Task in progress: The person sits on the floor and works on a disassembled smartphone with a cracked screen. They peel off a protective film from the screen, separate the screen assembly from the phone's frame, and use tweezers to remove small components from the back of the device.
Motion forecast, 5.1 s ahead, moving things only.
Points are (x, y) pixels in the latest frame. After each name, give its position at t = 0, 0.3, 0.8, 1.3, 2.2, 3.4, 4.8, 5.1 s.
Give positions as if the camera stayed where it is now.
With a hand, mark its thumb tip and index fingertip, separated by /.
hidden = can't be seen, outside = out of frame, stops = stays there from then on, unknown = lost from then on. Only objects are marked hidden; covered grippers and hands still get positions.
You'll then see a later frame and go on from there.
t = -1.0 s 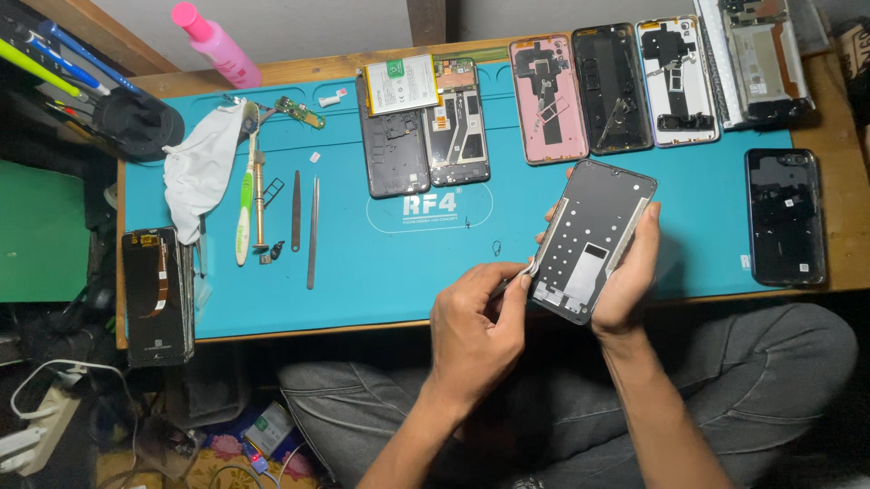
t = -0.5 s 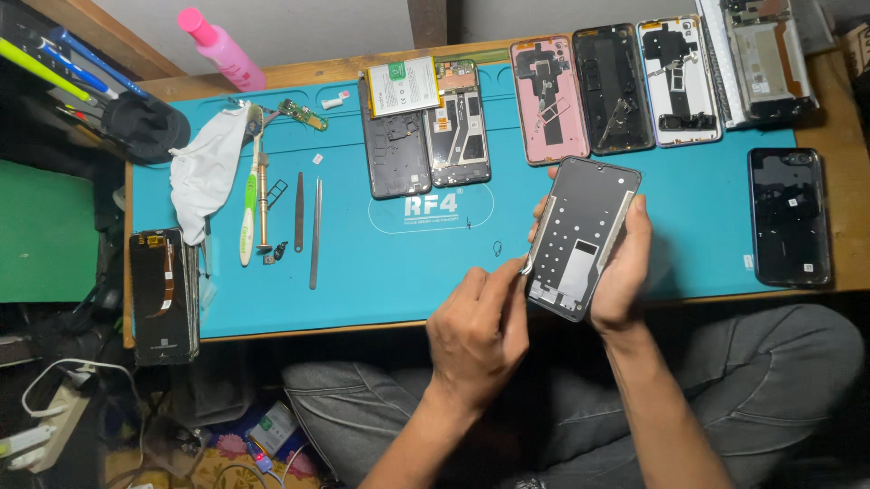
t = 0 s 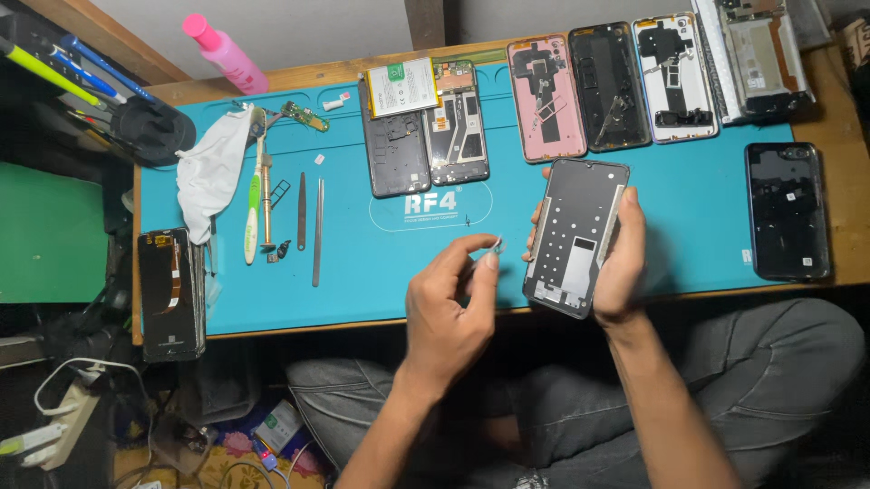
black and silver phone frame: (576, 239) (576, 242) (575, 240) (576, 240) (567, 244) (574, 267) (588, 203) (589, 203)
curved metal tweezers: (478, 262) (505, 268) (499, 251) (520, 253) (494, 157) (471, 222) (496, 257) (498, 254)
strip of black adhesive: hidden hidden hidden (539, 252) (519, 185) hidden hidden hidden
left hand: (489, 258)/(499, 246) (527, 272)/(519, 257) (520, 265)/(511, 249) (519, 263)/(522, 254) (494, 167)/(496, 167) (519, 231)/(507, 207) (511, 260)/(514, 240) (509, 258)/(521, 242)
right hand: (628, 190)/(546, 172) (627, 198)/(546, 177) (625, 192)/(575, 147) (619, 182)/(572, 145) (617, 195)/(558, 158) (603, 206)/(544, 165) (649, 175)/(576, 151) (653, 174)/(577, 152)

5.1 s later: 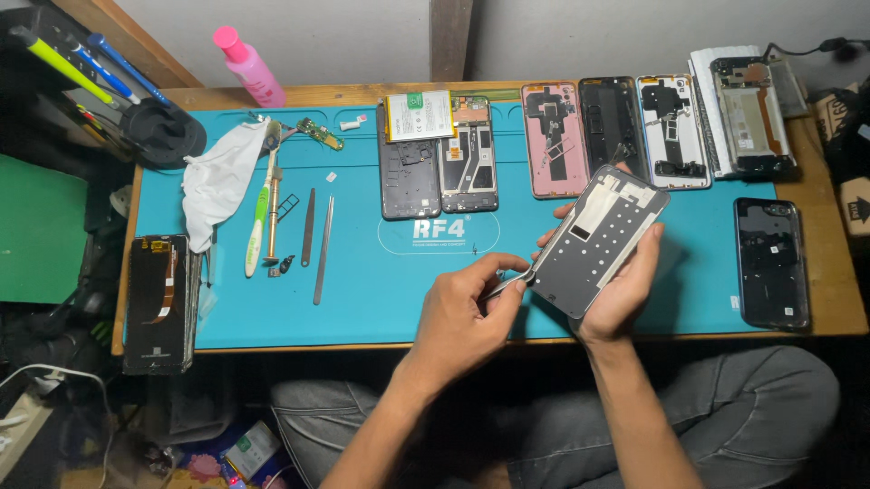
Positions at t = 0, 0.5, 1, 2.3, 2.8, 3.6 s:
black and silver phone frame: (598, 242) (598, 243) (582, 245) (580, 248) (574, 250) (610, 246)
curved metal tweezers: (506, 284) (505, 288) (517, 282) (511, 233) (509, 199) (470, 241)
strip of black adhesive: hidden (531, 281) hidden (530, 247) (537, 218) (501, 243)
left hand: (517, 289)/(528, 273) (518, 287)/(530, 278) (513, 288)/(523, 282) (509, 242)/(515, 233) (509, 205)/(512, 198) (483, 244)/(483, 244)
right hand: (662, 220)/(589, 193) (663, 219)/(595, 194) (637, 215)/(591, 171) (633, 216)/(583, 175) (617, 223)/(559, 195) (678, 234)/(635, 175)

